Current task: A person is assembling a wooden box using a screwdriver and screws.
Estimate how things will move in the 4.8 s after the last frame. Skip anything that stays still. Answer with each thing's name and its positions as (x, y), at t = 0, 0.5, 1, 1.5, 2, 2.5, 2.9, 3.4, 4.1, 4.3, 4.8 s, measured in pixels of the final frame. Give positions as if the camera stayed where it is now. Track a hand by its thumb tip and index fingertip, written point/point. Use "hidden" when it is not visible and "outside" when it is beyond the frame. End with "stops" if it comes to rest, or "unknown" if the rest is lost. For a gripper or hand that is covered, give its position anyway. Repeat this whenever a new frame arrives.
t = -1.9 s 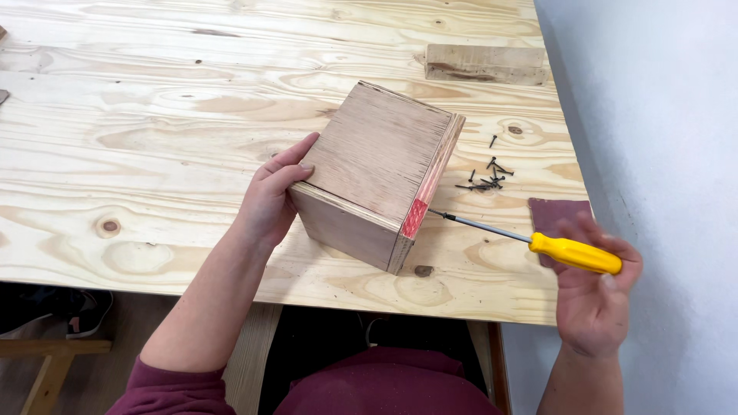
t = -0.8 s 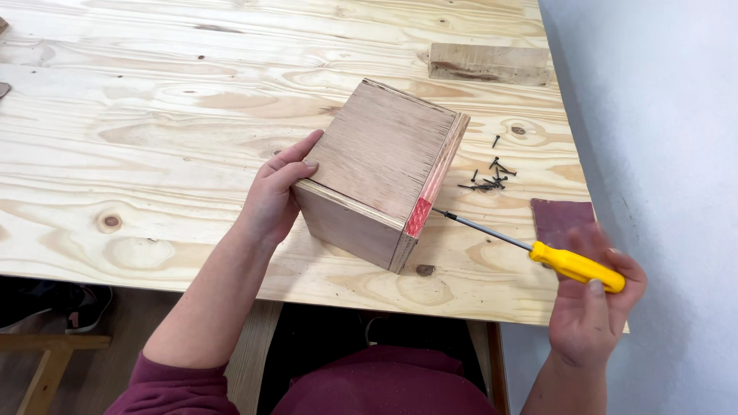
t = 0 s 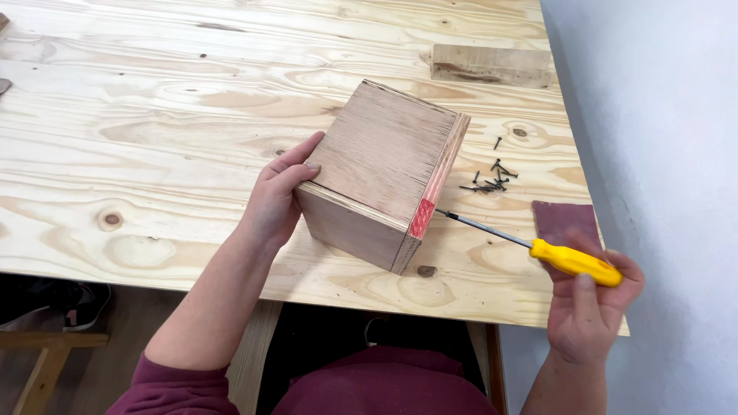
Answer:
right hand: (582, 273)/(609, 256) (599, 286)/(616, 266) (606, 298)/(619, 269) (600, 291)/(615, 266) (595, 299)/(611, 267) (602, 295)/(597, 272) (581, 287)/(619, 270) (598, 272)/(594, 275) (596, 278)/(599, 265) (590, 271)/(588, 269) (555, 276)/(581, 259)

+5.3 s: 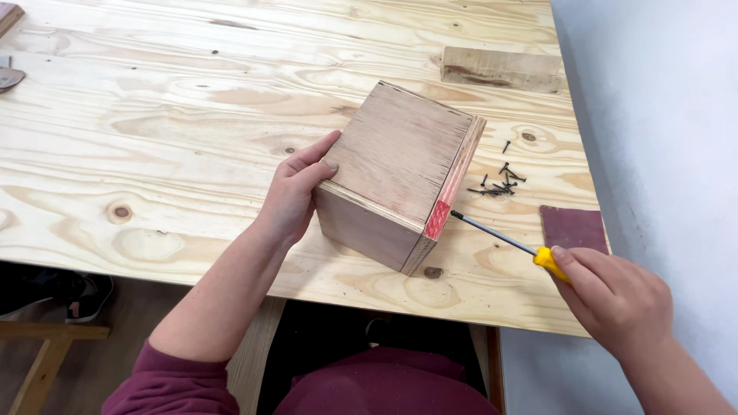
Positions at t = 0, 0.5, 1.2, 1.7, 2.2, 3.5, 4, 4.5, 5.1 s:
yellow-handled screwdriver: (543, 257) (539, 261) (538, 245) (538, 246) (519, 264) (483, 278) stops
black screw: (475, 190) (475, 190) (475, 190) (475, 190) (475, 190) (475, 190) (471, 189) (478, 153) (474, 156)
left hand: (333, 167)/(340, 132) (330, 166)/(337, 133) (328, 165)/(333, 131) (329, 164)/(333, 131) (326, 167)/(332, 133) (378, 157)/(354, 122) (379, 162)/(355, 120) stops
right hand: (556, 263)/(561, 255) (549, 287)/(562, 267) (546, 267)/(554, 255) (541, 252)/(555, 245) (521, 283)/(513, 267) (493, 220)/(491, 202) (477, 192)/(483, 196) (488, 157)/(485, 161) (487, 163)/(484, 165)

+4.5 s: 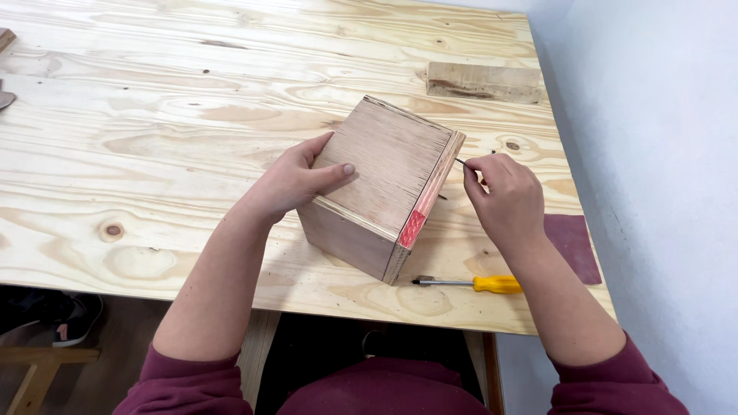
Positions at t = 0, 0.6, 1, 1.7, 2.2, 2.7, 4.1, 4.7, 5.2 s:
yellow-handled screwdriver: (475, 284) (475, 284) (475, 284) (475, 284) (475, 284) (522, 257) (537, 215) (542, 195) (538, 188)
left hand: (370, 178)/(344, 137) (370, 177)/(344, 137) (367, 177)/(343, 138) (366, 178)/(342, 138) (366, 179)/(340, 138) (347, 168)/(357, 141) stops
right hand: (474, 166)/(470, 170) (473, 172)/(470, 174) (463, 164)/(464, 155) (459, 166)/(462, 176) (477, 193)/(481, 169) (523, 281)/(537, 252) (567, 249)/(563, 230) (608, 198)/(595, 201) (585, 208)/(609, 190)

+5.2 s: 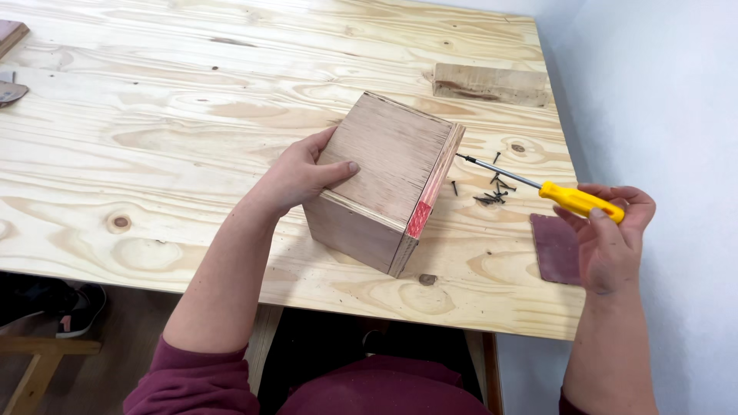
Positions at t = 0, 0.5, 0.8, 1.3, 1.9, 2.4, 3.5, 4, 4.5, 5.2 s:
yellow-handled screwdriver: (547, 189) (543, 187) (540, 187) (538, 186) (539, 187) (541, 186) (525, 173) (526, 169) (530, 176) (531, 176)
left hand: (354, 166)/(360, 130) (344, 142)/(358, 129) (348, 153)/(354, 133) (349, 158)/(353, 130) (352, 159)/(355, 130) (352, 162)/(357, 133) (337, 139)/(340, 131) (345, 145)/(350, 114) (343, 147)/(347, 116) (343, 152)/(344, 122)
right hand: (593, 210)/(618, 193) (609, 200)/(602, 191) (596, 205)/(606, 191) (599, 206)/(605, 191) (579, 203)/(600, 191) (591, 202)/(608, 186) (574, 180)/(573, 172) (574, 178)/(574, 168) (585, 187)/(586, 178) (587, 192)/(584, 181)

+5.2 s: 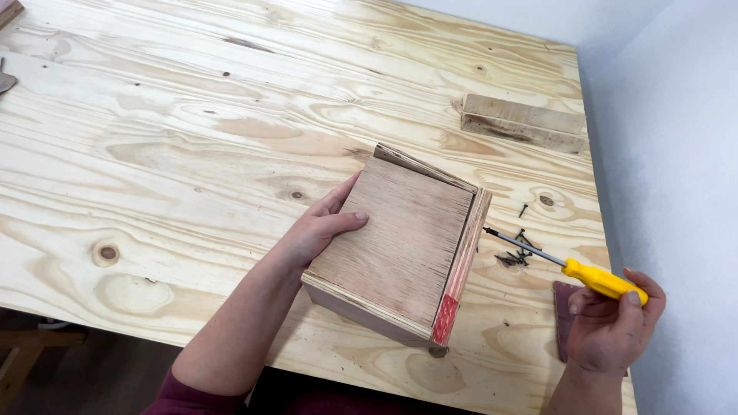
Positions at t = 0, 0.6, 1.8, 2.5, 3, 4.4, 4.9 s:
left hand: (363, 218)/(366, 173) (363, 218)/(369, 173) (363, 219)/(366, 174) (365, 218)/(369, 172) (363, 218)/(371, 173) (365, 218)/(371, 173) (364, 212)/(360, 158)
right hand: (630, 292)/(627, 275) (626, 296)/(635, 277) (635, 290)/(631, 276) (624, 288)/(644, 267) (624, 299)/(635, 272) (615, 292)/(633, 275) (620, 290)/(634, 271)

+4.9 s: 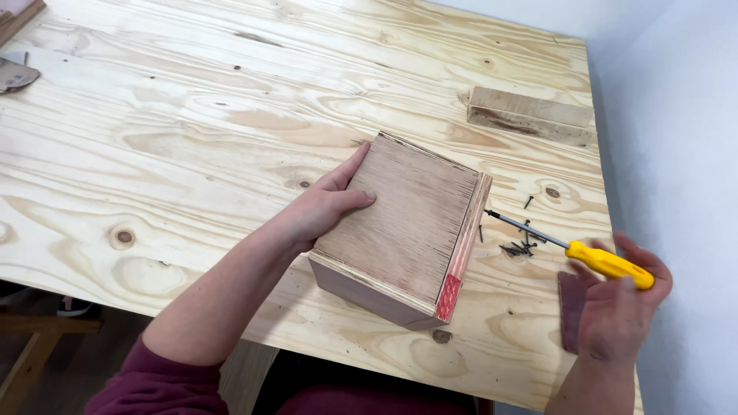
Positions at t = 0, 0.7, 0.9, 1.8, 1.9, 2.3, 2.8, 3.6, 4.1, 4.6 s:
black screw: (488, 212) (484, 206) (486, 207) (488, 205) (488, 204) (486, 203) (484, 202) (485, 203) (483, 198) hidden
left hand: (370, 195)/(367, 144) (371, 192)/(367, 144) (373, 191)/(368, 142) (386, 197)/(372, 144) (387, 197)/(372, 143) (386, 194)/(371, 141) stops
right hand: (624, 274)/(639, 256) (595, 289)/(633, 270) (628, 262)/(627, 299) (605, 293)/(610, 273) (596, 292)/(613, 264) (601, 275)/(599, 263) (575, 276)/(584, 266) (582, 249)/(601, 263) (594, 228)/(608, 261) (557, 258)/(573, 254)

